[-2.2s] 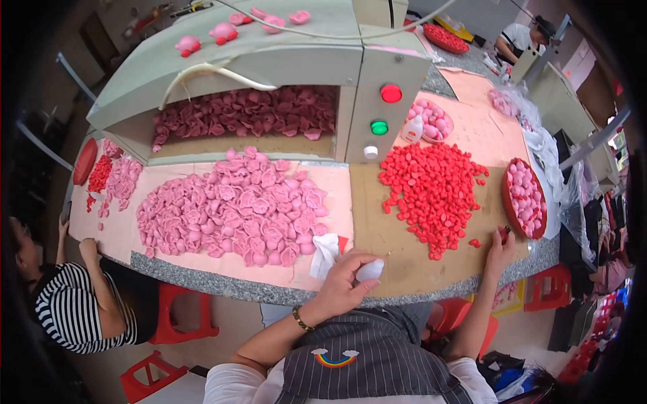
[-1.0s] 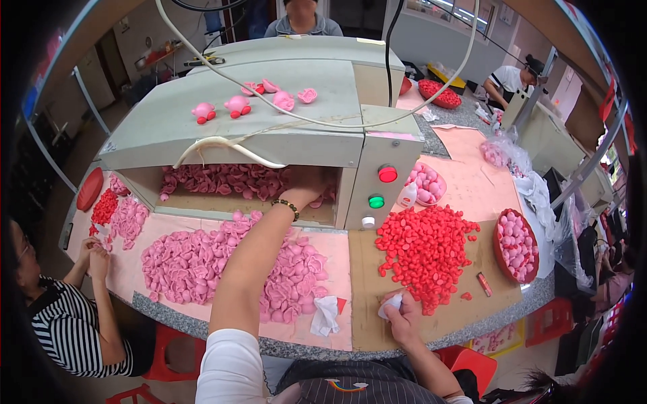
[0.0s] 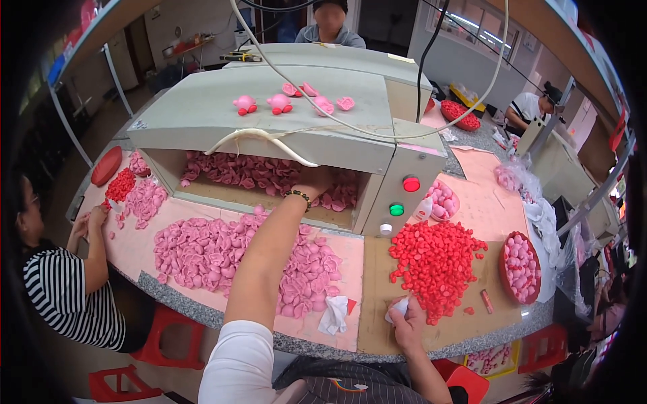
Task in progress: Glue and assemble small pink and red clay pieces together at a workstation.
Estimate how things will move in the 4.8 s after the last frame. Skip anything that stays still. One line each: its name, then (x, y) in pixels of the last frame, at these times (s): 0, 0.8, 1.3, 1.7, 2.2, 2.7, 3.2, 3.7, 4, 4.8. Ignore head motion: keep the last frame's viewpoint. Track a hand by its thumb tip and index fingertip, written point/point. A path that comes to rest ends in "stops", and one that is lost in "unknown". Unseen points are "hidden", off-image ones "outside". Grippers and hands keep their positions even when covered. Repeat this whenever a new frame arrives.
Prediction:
translucent glue bottle with needle tip: (398, 309) (402, 300) (403, 309) (402, 319) (405, 332) (400, 324) (398, 329) (393, 334) (385, 346) (386, 343)
pink molded shell piece: hidden (311, 225) (364, 321) (369, 323) (358, 323) (356, 319) (356, 326) (363, 328) (357, 330) (359, 341)
small red molded piece: hidden hidden (395, 305) (399, 312) (387, 329) (378, 316) (375, 324) (372, 327) (365, 331) (363, 332)
left hand: (340, 172)/(330, 160) (316, 216)/(325, 199) (348, 311)/(359, 303) (366, 323)/(374, 312) (356, 320)/(363, 315) (350, 315)/(358, 309) (359, 328)/(363, 311) (360, 334)/(364, 319) (363, 335)/(364, 323) (359, 346)/(365, 319)
right hand: (392, 309)/(395, 305) (391, 294)/(394, 285) (394, 307)/(391, 300) (400, 315)/(399, 308) (382, 332)/(386, 325) (374, 322)/(379, 312) (374, 329)/(378, 318) (370, 334)/(375, 323) (365, 337)/(371, 327) (363, 344)/(366, 334)

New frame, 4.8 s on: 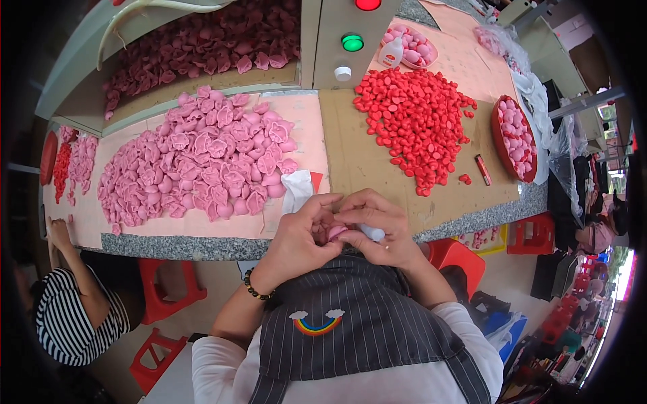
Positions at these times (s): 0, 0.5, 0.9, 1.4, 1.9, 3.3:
translucent glue bottle with needle tip: (371, 232) (383, 222) (377, 226) (377, 218) (378, 226) (373, 229)
pink molded shell piece: (337, 232) (343, 212) (344, 218) (344, 210) (351, 222) (340, 226)
small red molded piece: (339, 220) (338, 221) (332, 220) (334, 212) (340, 221) (328, 228)
left hand: (339, 238)/(339, 201) (344, 227)/(337, 198) (338, 228)/(341, 210) (341, 220)/(344, 206) (344, 227)/(347, 219) (336, 233)/(336, 225)
right hand: (342, 236)/(343, 222) (352, 212)/(356, 208) (348, 221)/(347, 210) (348, 215)/(345, 209) (351, 224)/(348, 217) (345, 233)/(342, 224)

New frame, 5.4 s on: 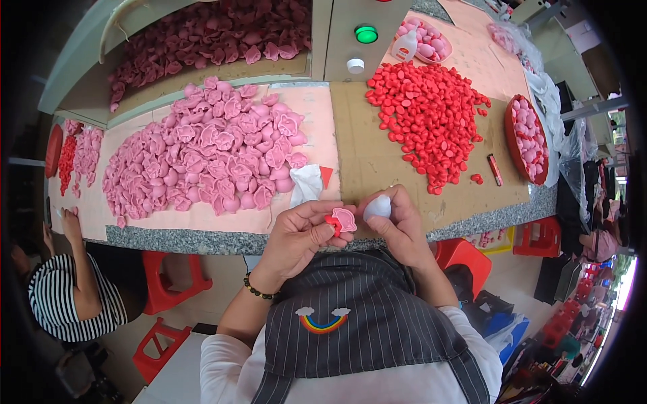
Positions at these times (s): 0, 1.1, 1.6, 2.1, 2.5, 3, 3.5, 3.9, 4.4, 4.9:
translucent glue bottle with needle tip: (378, 209) (390, 231) (388, 233) (388, 232) (388, 232) (387, 234) (388, 234) (388, 235) (390, 234) (391, 230)
left hand: (332, 225)/(341, 202) (319, 219)/(338, 204) stops
right hand: (370, 214)/(375, 200) (371, 245)/(390, 219) (369, 246)/(389, 220) unknown

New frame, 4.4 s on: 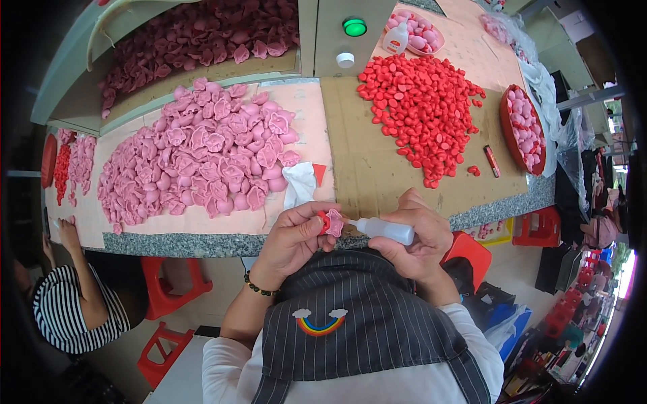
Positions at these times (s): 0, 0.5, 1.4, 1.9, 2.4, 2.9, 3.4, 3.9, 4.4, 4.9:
pink molded shell piece: (334, 222) (334, 223) (335, 221) (335, 219) (335, 217) (333, 217) (330, 214) (327, 210) (324, 205) (325, 205)
small red molded piece: (325, 221) (325, 222) (325, 221) (325, 221) (325, 220) (323, 220) (320, 219) (318, 216) stops

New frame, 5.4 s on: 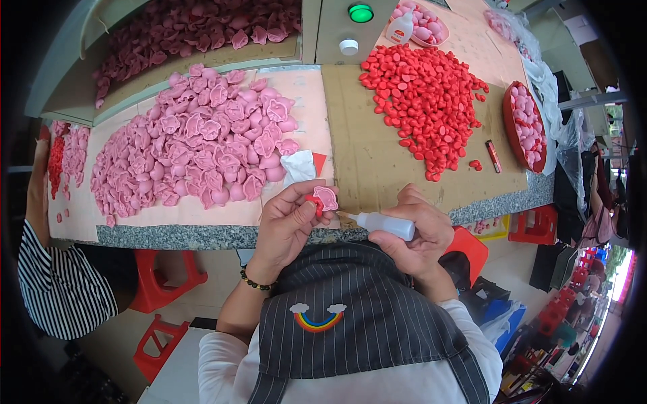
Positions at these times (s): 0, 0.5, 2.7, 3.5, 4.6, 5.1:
right hand: (368, 236)/(385, 215) (364, 236)/(382, 215) (370, 232)/(388, 213) (374, 233)/(390, 213) (378, 225)/(391, 211) (382, 232)/(393, 216)

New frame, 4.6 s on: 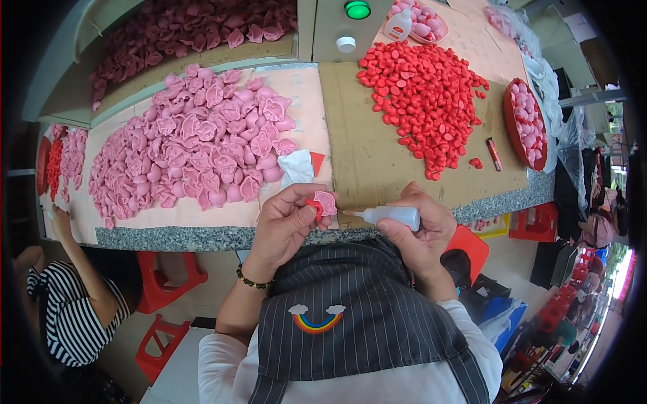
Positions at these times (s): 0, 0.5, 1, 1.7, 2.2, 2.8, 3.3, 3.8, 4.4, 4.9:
translucent glue bottle with needle tip: (392, 217) (391, 223) (386, 224) (390, 218) (386, 217) (392, 220) (383, 226) (382, 227) (400, 213) (386, 150)
pink molded shell piece: (326, 202) (325, 204) (326, 204) (330, 212) (331, 213) (327, 211) (325, 208) (326, 209) (326, 208) (311, 212)
small red molded piece: (315, 208) (314, 209) (315, 209) (318, 215) (320, 215) (315, 215) (314, 216) (316, 218) (315, 215) (301, 221)
left hand: (310, 207)/(322, 186) (308, 205)/(323, 186) (309, 206)/(324, 187) (313, 213)/(328, 192) (317, 216)/(330, 194) (308, 214)/(326, 193) (306, 221)/(323, 193) (308, 224)/(324, 194) (310, 222)/(325, 192) (300, 229)/(306, 195)
right hand: (378, 225)/(390, 211) (382, 233)/(393, 217) (373, 234)/(386, 217) (380, 227)/(389, 211) (374, 226)/(384, 208) (380, 228)/(390, 212) (368, 239)/(383, 219) (367, 238)/(380, 219) (389, 225)/(395, 207) (357, 158)/(368, 145)

